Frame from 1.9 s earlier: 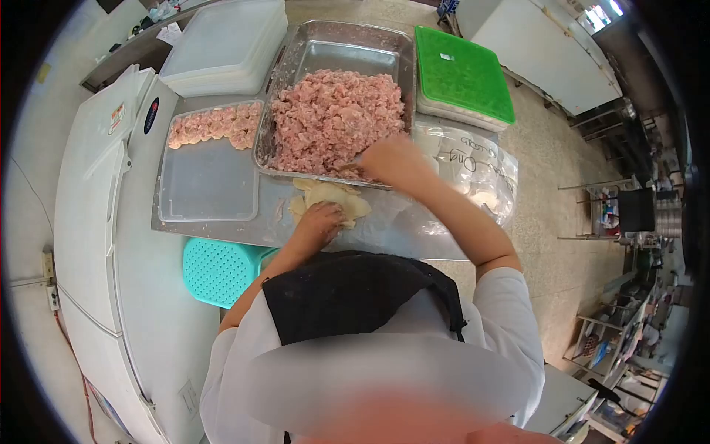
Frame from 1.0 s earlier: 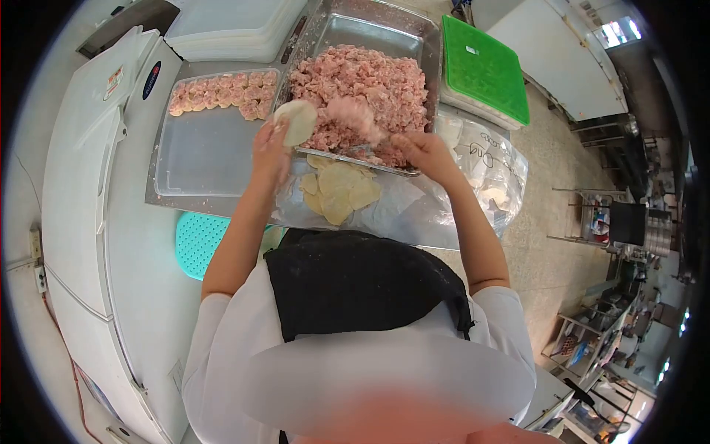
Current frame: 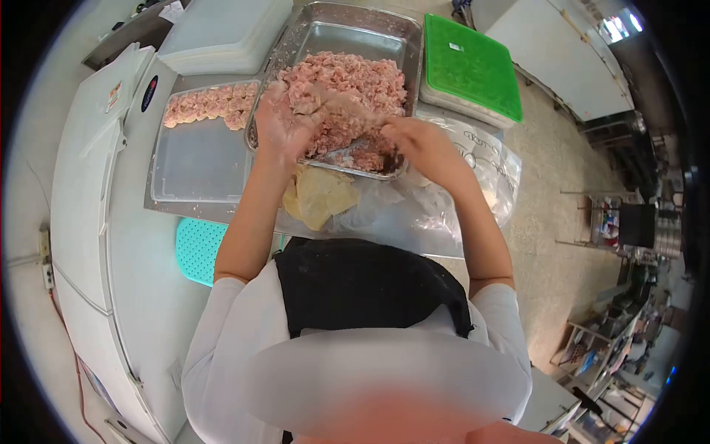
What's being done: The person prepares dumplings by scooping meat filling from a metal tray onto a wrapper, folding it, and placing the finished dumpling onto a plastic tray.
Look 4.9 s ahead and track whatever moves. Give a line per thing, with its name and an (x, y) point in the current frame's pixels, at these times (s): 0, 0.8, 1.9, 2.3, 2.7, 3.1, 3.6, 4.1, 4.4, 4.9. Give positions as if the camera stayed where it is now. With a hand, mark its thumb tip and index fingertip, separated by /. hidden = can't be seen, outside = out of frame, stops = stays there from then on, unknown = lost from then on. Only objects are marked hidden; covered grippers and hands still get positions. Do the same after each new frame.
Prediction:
wooden spatula: (357, 112) (336, 117) (252, 144) (327, 164) (366, 166) (350, 164) (377, 155) (361, 146) (347, 138) (333, 155)
round dumpling wrapper: (302, 101) (305, 112) (228, 133) (204, 131) (221, 120) stops
round dumpling wrapper: hidden hidden hidden hidden hidden (320, 189) (306, 186) (288, 178) (275, 182) (243, 165)
left hand: (272, 83)/(299, 77) (330, 132)/(322, 109) (239, 152)/(239, 126) (210, 141)/(203, 122) (232, 124)/(222, 103) (332, 198)/(334, 188) (315, 189)/(310, 180) (294, 179)/(296, 168) (278, 182)/(273, 177) (227, 154)/(236, 150)
right hand: (388, 132)/(382, 119) (387, 134)/(378, 116) (287, 174)/(293, 158) (339, 204)/(342, 191) (381, 186)/(388, 186) (368, 173)/(370, 176) (410, 156)/(416, 158) (383, 149)/(390, 152) (384, 148)/(390, 152) (357, 163)/(369, 166)

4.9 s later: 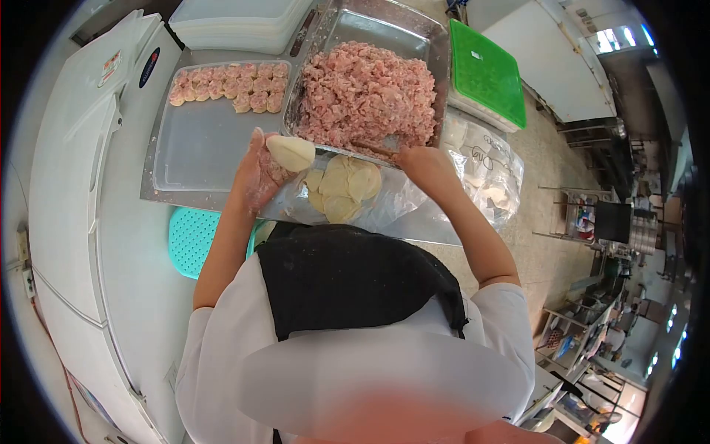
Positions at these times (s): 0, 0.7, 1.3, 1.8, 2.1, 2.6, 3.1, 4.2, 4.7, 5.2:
wooden spatula: (376, 149) (364, 117) (335, 135) (374, 107) (384, 111) (404, 129) (445, 107) (409, 144) (331, 146) (390, 176)
round dumpling wrapper: (291, 152) (290, 136) (290, 163) (343, 97) (341, 97) (370, 104) (410, 100) (389, 132) (290, 129) (205, 120)
left hand: (273, 138)/(282, 135) (283, 139)/(277, 127) (288, 156)/(293, 149) (315, 70)/(340, 64) (317, 74)/(341, 68) (357, 80)/(379, 80) (421, 109)/(406, 84) (408, 157)/(419, 118) (302, 152)/(299, 107) (212, 134)/(205, 108)
right hand: (402, 159)/(411, 162) (390, 121)/(401, 121) (354, 145)/(362, 146) (385, 126)/(375, 131) (416, 141)/(416, 130) (437, 150)/(433, 142) (474, 133)/(461, 126) (447, 169)/(439, 157) (387, 178)/(384, 156) (400, 218)/(394, 208)

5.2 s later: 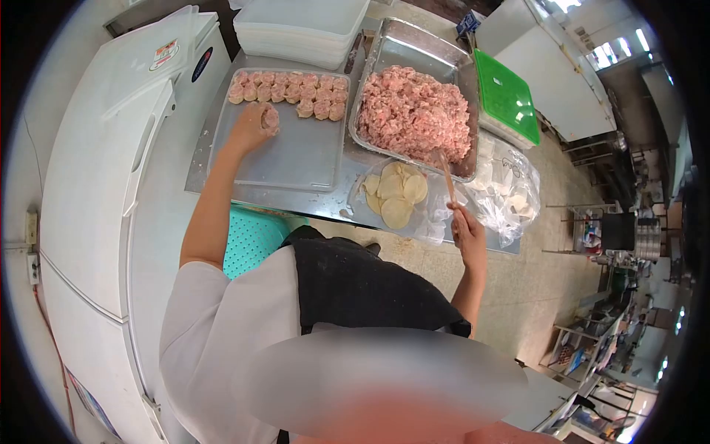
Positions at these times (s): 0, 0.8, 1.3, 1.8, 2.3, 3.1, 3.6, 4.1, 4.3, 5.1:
wooden spatula: (447, 178) (453, 167) (450, 168) (435, 163) (425, 122) (429, 145) (418, 156) (465, 106) (470, 115) (453, 162)
round dumpling wrapper: (270, 119) (290, 109) stops
round dumpling wrapper: hidden (398, 185) (397, 175) (382, 154) (419, 107) (336, 126) (343, 118) (387, 109) (381, 113) (365, 120)
left hand: (276, 133)/(270, 107) (394, 166)/(397, 147) (400, 171)/(395, 165) (376, 144)/(378, 139) (402, 91)/(416, 88) (332, 123)/(324, 115) (340, 116)/(333, 107) (379, 103)/(377, 97) (374, 106)/(370, 98) (359, 116)/(356, 108)
right hand: (456, 212)/(449, 205) (468, 174)/(467, 175) (462, 174)/(465, 177) (448, 168)/(452, 173) (444, 145)/(441, 138) (438, 147)/(440, 152) (424, 157)/(432, 164) (475, 115)/(466, 115) (484, 122)/(485, 125) (468, 162)/(475, 166)

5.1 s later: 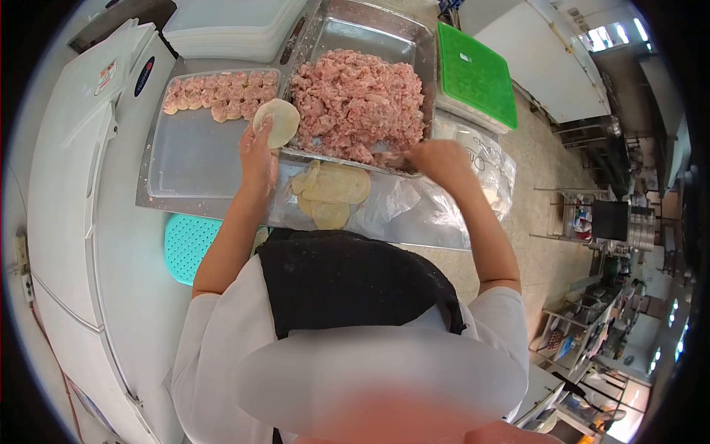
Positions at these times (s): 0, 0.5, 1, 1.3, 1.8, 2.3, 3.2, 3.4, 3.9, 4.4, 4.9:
wooden spatula: (392, 158) (413, 148) hidden hidden hidden hidden (327, 136) (328, 149) (329, 155) (341, 135) (327, 124)
round dumpling wrapper: (276, 122) (270, 128) (277, 142) (262, 143) (236, 131) (237, 139) (256, 148) (250, 143) (278, 126) (261, 127) (259, 125)
left hand: (269, 119)/(270, 108) (266, 124)/(266, 115) (269, 137)/(268, 128) (252, 140)/(251, 131) (227, 126)/(229, 117) (229, 135)/(230, 124) (247, 147)/(247, 136) (241, 140)/(243, 130) (272, 127)/(276, 116) (250, 126)/(256, 117) (252, 123)/(257, 112)
right hand: (408, 157)/(421, 161) (424, 151)/(428, 154) (375, 148)/(379, 149) (379, 123)/(381, 125) (346, 131)/(349, 132) (332, 92)/(337, 93) (340, 137)/(345, 135) (339, 153)/(347, 153) (340, 159)/(352, 158) (358, 136)/(366, 140) (361, 123)/(365, 128)

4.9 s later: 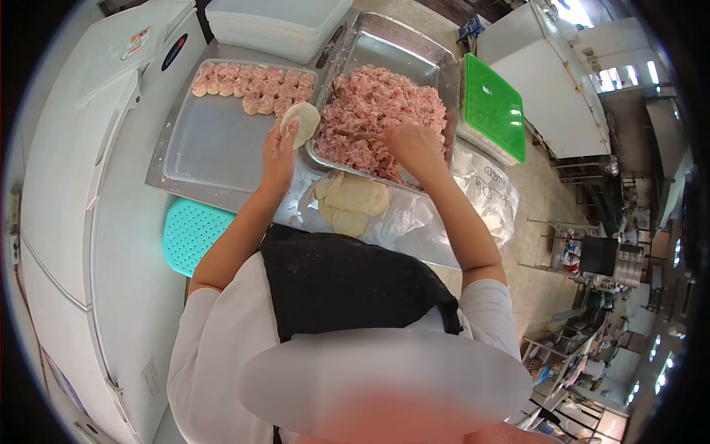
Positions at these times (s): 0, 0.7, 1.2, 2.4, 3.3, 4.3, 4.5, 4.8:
wooden spatula: (361, 135) (374, 165) hidden (394, 135) (460, 139) (420, 162) (409, 158) (351, 147)
round dumpling wrapper: (300, 124) (303, 131) (299, 128) (365, 131) (429, 124) (404, 150) (379, 139) (318, 133)
left hand: (295, 121)/(299, 111) (299, 130)/(302, 120) (297, 125)/(300, 114) (337, 107)/(367, 107) (440, 139)/(431, 105) (409, 174)/(422, 139) (389, 166)/(387, 124) (340, 171)/(340, 127)
right hand: (393, 140)/(396, 145) (382, 171)/(385, 177) (410, 162)/(414, 165) (408, 155)/(398, 155) (483, 160)/(472, 150) (453, 187)/(444, 174) (457, 181)/(455, 167) (404, 178)/(401, 160)

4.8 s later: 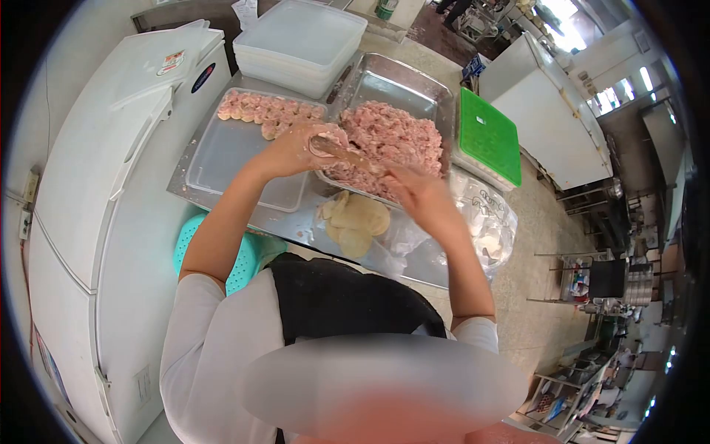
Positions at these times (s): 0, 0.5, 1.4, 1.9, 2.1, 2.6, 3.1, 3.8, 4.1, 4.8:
wooden spatula: (349, 158) (392, 197) (443, 185) (415, 197) (419, 203) (420, 185) (425, 154) (411, 157) (453, 153) (429, 156)
round dumpling wrapper: (323, 145) (233, 138) (261, 128) stops
round dumpling wrapper: hidden hidden (353, 210) (365, 218) (370, 211) (376, 182) (386, 144) (386, 142) (413, 151) (399, 147)
round dumpling wrapper: hidden hidden hidden hidden (348, 220) (353, 210) (378, 179) (368, 194) stops
left hand: (340, 175)/(341, 142) (237, 149)/(233, 130) (336, 181)/(338, 163) (362, 225)/(361, 218) (357, 211)/(357, 205) (365, 167)/(365, 164) (378, 133)/(385, 127) (363, 110)/(385, 120) (418, 137)/(404, 124) (410, 160)/(407, 145)
right hand: (394, 183)/(392, 169) (396, 229)/(390, 223) (459, 195)/(463, 201) (426, 205)/(426, 206) (433, 206)/(434, 210) (432, 195)/(426, 199) (431, 168)/(418, 162) (438, 188)/(438, 179) (469, 182)/(461, 172) (452, 177)/(450, 165)

